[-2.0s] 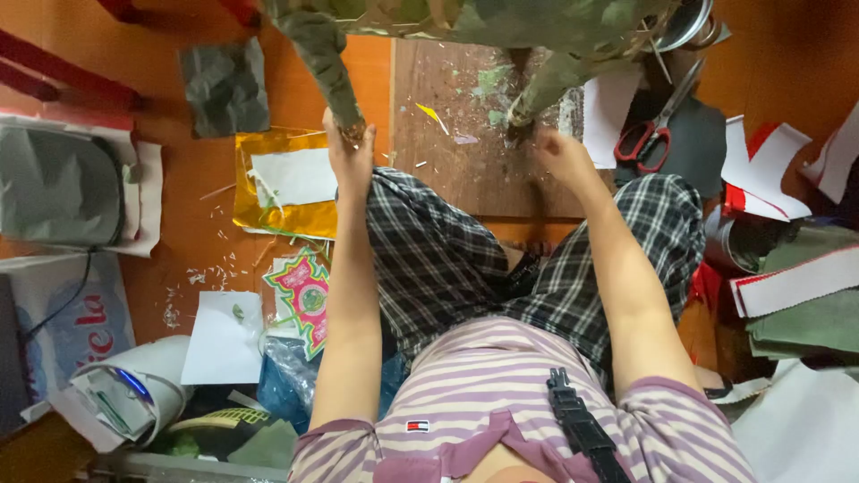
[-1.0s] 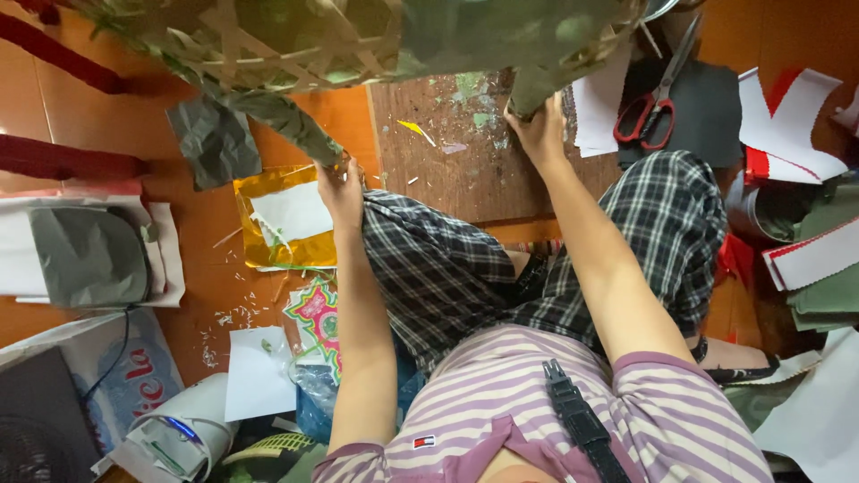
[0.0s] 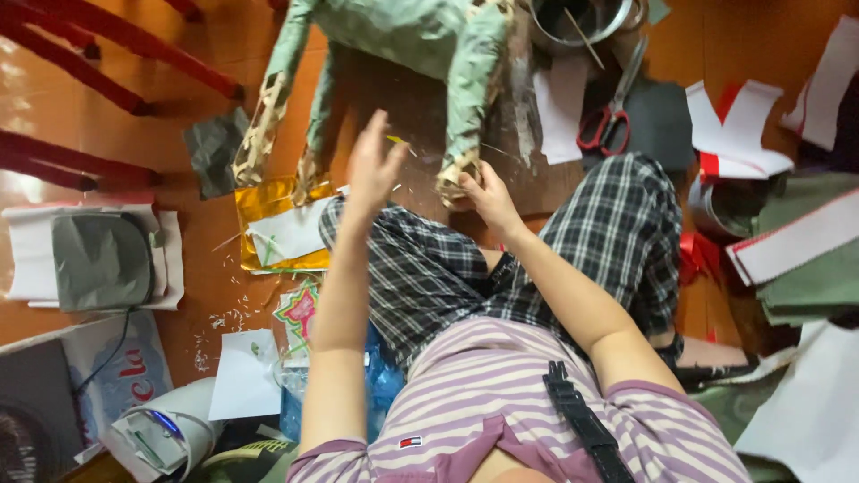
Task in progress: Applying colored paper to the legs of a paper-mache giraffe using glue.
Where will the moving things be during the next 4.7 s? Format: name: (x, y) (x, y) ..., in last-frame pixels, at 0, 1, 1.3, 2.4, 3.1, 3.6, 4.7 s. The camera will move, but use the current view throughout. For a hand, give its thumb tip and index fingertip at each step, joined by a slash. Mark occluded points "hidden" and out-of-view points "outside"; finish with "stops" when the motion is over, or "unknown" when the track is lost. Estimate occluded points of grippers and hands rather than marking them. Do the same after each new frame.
paper-mache giraffe on a bamboo frame: (396, 30) (413, 39) (413, 39) (413, 39) (413, 39) (413, 39) (442, 85)
small black paper square: (655, 121) (655, 121) (688, 107) (501, 207) (448, 201) (416, 165) (451, 170)
left hand: (405, 148)/(382, 114) (475, 233)/(483, 235) (477, 228)/(488, 231) (449, 186)/(471, 191) (425, 188)/(435, 191) (399, 166)/(424, 168) (451, 150)/(421, 124)
right hand: (460, 174)/(466, 160) (683, 123)/(719, 114) (699, 120)/(703, 130) (489, 248)/(490, 246) (477, 204)/(477, 179) (450, 194)/(458, 195) (461, 147)/(465, 148)

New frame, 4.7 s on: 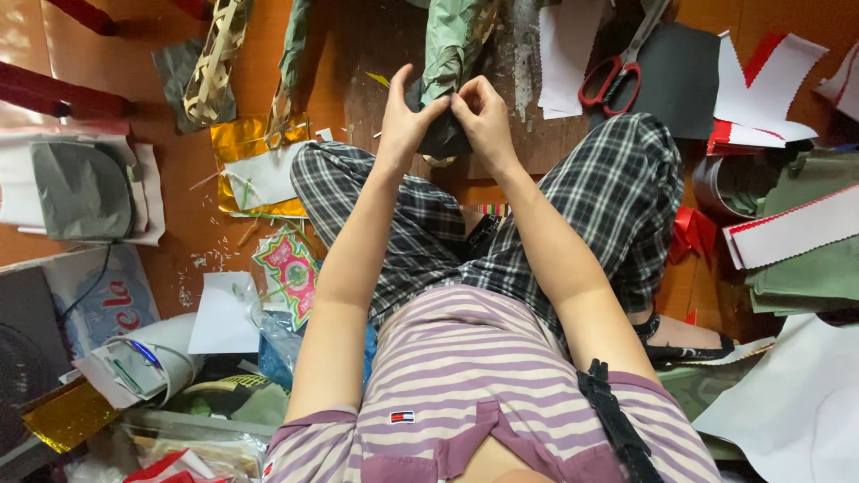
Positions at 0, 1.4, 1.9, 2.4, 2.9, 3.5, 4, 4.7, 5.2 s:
paper-mache giraffe on a bamboo frame: (436, 20) outside outside outside outside outside outside stops
small black paper square: (440, 127) (433, 145) (429, 150) (433, 144) (411, 130) (412, 133) (487, 160) stops
red paper strip with white back: (795, 228) (795, 228) (795, 228) (795, 228) (795, 228) (795, 206) (727, 222) (558, 253) (619, 272)
red paper strip with white back: hidden hidden hidden hidden hidden hidden (686, 207) (549, 253) (615, 273)
left hand: (443, 103)/(410, 68) (463, 108)/(445, 95) (423, 86)/(450, 94) (432, 84)/(450, 85) (425, 88)/(440, 95) (436, 89)/(409, 68) (539, 184)/(563, 211) (538, 188)/(531, 172) (524, 222)/(516, 218)
right hand: (454, 100)/(459, 102) (446, 123)/(432, 119) (432, 87)/(473, 61) (423, 38)/(484, 1) (506, 36)/outside (741, 239)/(764, 234) (681, 251)/(688, 243) (614, 378)/(601, 375) (539, 233)/(546, 227)

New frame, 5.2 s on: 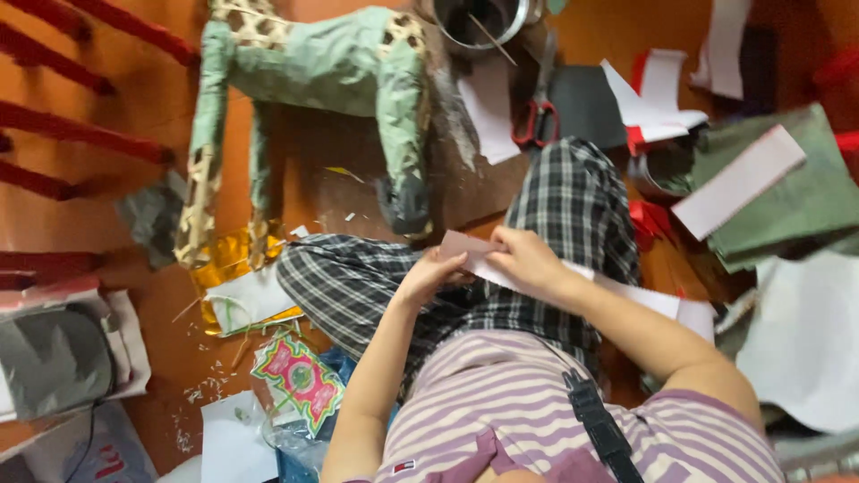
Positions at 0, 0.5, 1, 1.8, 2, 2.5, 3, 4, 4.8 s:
paper-mache giraffe on a bamboo frame: (322, 64) (322, 64) (322, 64) (322, 64) (322, 64) (322, 64) (322, 64) (351, 126) (352, 125)
small black paper square: (405, 205) (405, 205) (405, 205) (405, 205) (405, 205) (405, 205) (405, 205) (407, 231) (411, 232)
red paper strip with white back: (577, 278) (582, 196) (626, 125) (609, 142) (558, 142) (533, 167) (526, 163) (518, 170) (508, 164)
red paper strip with white back: (584, 282) (522, 276) stops
left hand: (470, 255)/(464, 254) (417, 243)/(420, 238) (393, 168)/(368, 156) (377, 185)/(367, 174) (363, 211)/(369, 205) (386, 218)/(395, 206) (390, 205)/(389, 208) (413, 200)/(404, 196) (434, 203)/(419, 195)
right hand: (485, 260)/(490, 253) (525, 125)/(525, 110) outside (510, 95)/(501, 63) (494, 182)/(480, 149) (422, 228)/(397, 206) (451, 213)/(454, 215) (439, 210)/(446, 207) (442, 204)/(440, 180)

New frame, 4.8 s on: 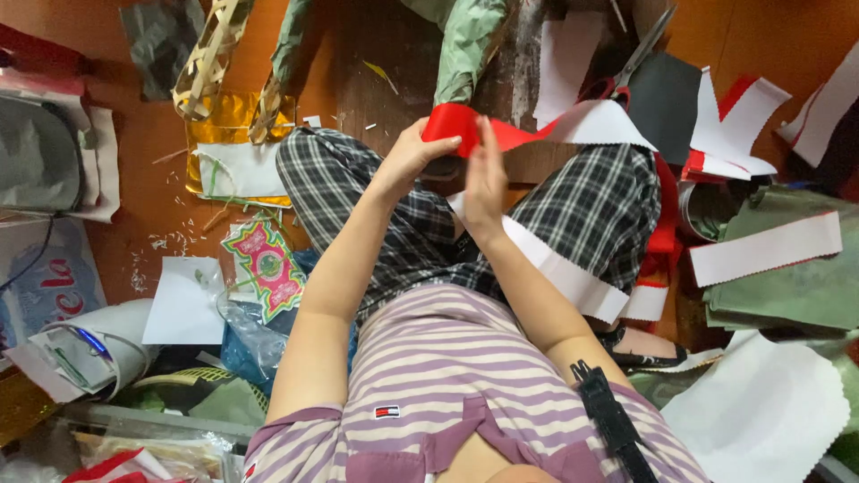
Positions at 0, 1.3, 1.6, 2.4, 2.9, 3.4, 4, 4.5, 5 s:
paper-mache giraffe on a bamboo frame: (416, 8) (411, 0) outside outside outside outside outside outside outside
small black paper square: (443, 166) (434, 168) (433, 165) (443, 166) (448, 168) (454, 176) (433, 178) stops
red paper strip with white back: (557, 130) (504, 114) (436, 131) (500, 101) (512, 106) (454, 125) (448, 120) (475, 98) (459, 99)
left hand: (463, 141)/(447, 125) (403, 148)/(406, 143) (359, 99)/(355, 95) (465, 115)/(435, 112) (478, 130)/(450, 98) (476, 126)/(433, 80) (461, 9)/outside (469, 98)/(417, 62) (466, 113)/(424, 63)
right hand: (479, 147)/(483, 118) (460, 98)/(438, 86) (448, 101)/(437, 114) (473, 110)/(471, 117) (501, 128)/(484, 156) (448, 90)/(449, 100) (436, 114)/(473, 71) (482, 106)/(479, 109) (478, 99)/(472, 88)

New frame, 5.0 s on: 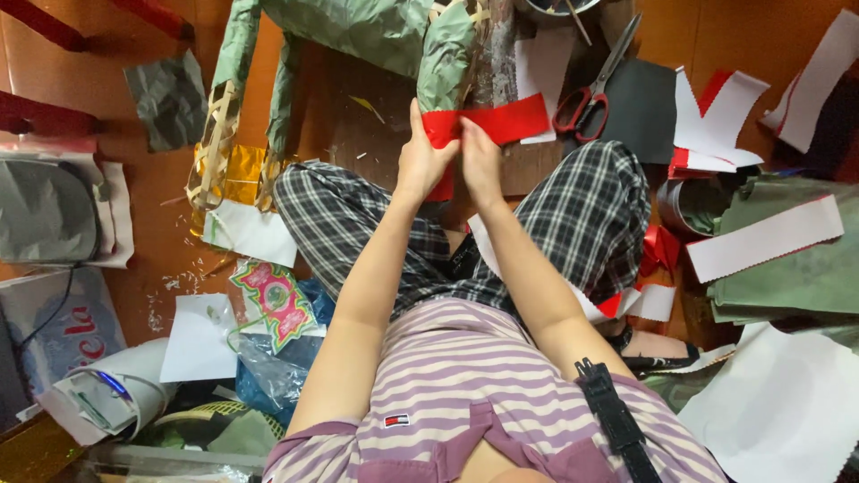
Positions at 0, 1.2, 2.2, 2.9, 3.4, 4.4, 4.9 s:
paper-mache giraffe on a bamboo frame: (356, 30) outside outside (360, 11) (347, 17) outside outside
small black paper square: (435, 209) (431, 199) (429, 205) (428, 211) (422, 205) (535, 111) (526, 103)
red paper strip with white back: (450, 130) (440, 139) (440, 123) (438, 131) (433, 125) (531, 17) (519, 18)
metal glue pot: (561, 7) (561, 7) (561, 7) (561, 7) (561, 7) (561, 7) outside
left hand: (458, 143)/(413, 102) (465, 53)/(430, 3) (458, 97)/(428, 67) (425, 124)/(395, 102) (187, 174)/(184, 160) (272, 168)/(286, 146) (456, 196)/(425, 158)
right hand: (468, 128)/(461, 119) (459, 87)/(462, 74) (470, 59)/(502, 41) (436, 65)/(482, 20) (434, 173)/(465, 128) (588, 87)/(587, 77) (603, 2)/(599, 6)

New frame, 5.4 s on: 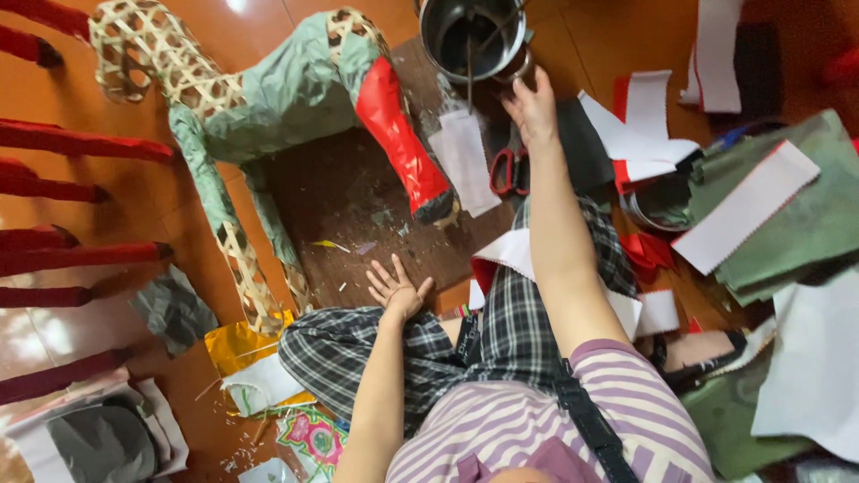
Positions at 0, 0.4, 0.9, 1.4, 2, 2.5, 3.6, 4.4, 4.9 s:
paper-mache giraffe on a bamboo frame: (275, 97) (275, 97) (275, 97) (275, 97) (275, 97) (275, 97) (275, 97) (275, 97) (300, 123)
small black paper square: (435, 208) (435, 208) (435, 208) (435, 208) (435, 208) (435, 208) (435, 208) (435, 208) (435, 171)
red paper strip with white back: (399, 134) (399, 134) (399, 134) (399, 134) (399, 134) (399, 134) (399, 134) (399, 134) (409, 115)
black paper sheet: (577, 141) (547, 144) (567, 142) (560, 138) (562, 119) (567, 118) (438, 271) (577, 123) (611, 118)
metal glue pot: (472, 32) (461, 54) stops
left hand: (432, 279)/(394, 255) (424, 277)/(400, 253) (457, 386)/(460, 379) outside outside outside (410, 292)/(409, 279) (352, 297)/(349, 277) (297, 251)/(298, 241)
right hand: (515, 74)/(532, 58) (563, 146)/(586, 138) (606, 128)/(607, 131) (607, 110)/(602, 115) (557, 129)/(555, 119) (563, 128)/(561, 127) outside (640, 129)/(648, 130) (649, 114)/(660, 112)

